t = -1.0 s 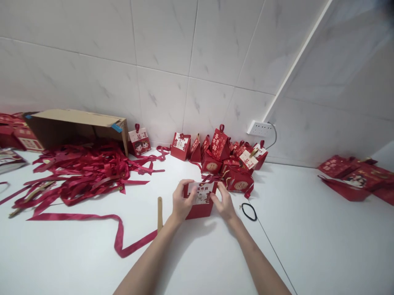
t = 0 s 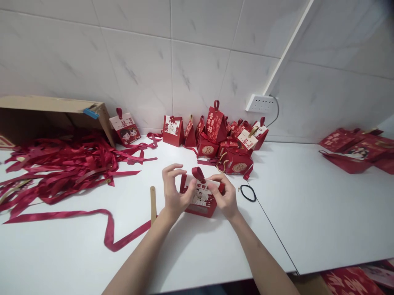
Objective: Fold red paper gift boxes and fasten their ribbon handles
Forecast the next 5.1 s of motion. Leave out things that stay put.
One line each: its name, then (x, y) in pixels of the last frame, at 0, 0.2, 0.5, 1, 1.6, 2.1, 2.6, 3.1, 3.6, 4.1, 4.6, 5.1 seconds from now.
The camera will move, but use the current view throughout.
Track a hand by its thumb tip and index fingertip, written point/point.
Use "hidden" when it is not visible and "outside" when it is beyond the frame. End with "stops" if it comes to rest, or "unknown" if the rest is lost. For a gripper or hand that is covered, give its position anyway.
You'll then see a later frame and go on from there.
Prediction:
left hand: (192, 179)/(188, 174) (196, 177)/(190, 178) (196, 177)/(195, 177) (196, 185)/(207, 176) (195, 183)/(205, 174) (196, 183)/(206, 174) (196, 183)/(206, 173) (198, 183)/(195, 169) (197, 185)/(200, 182) stops

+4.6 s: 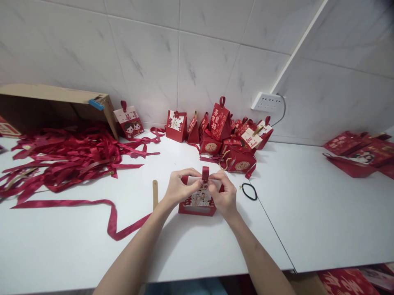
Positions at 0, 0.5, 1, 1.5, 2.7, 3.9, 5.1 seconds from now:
red gift box with white illustrated flap, window and ribbon loop: (199, 197) (199, 198) (199, 198) (199, 197) (222, 193) hidden hidden
left hand: (201, 180)/(203, 181) (201, 180)/(203, 181) (201, 180)/(203, 181) (201, 180)/(203, 180) (199, 209)/(185, 178) unknown
right hand: (209, 181)/(207, 180) (209, 181)/(207, 181) (209, 181)/(207, 180) (209, 181)/(207, 181) (236, 204)/(241, 190) outside unknown

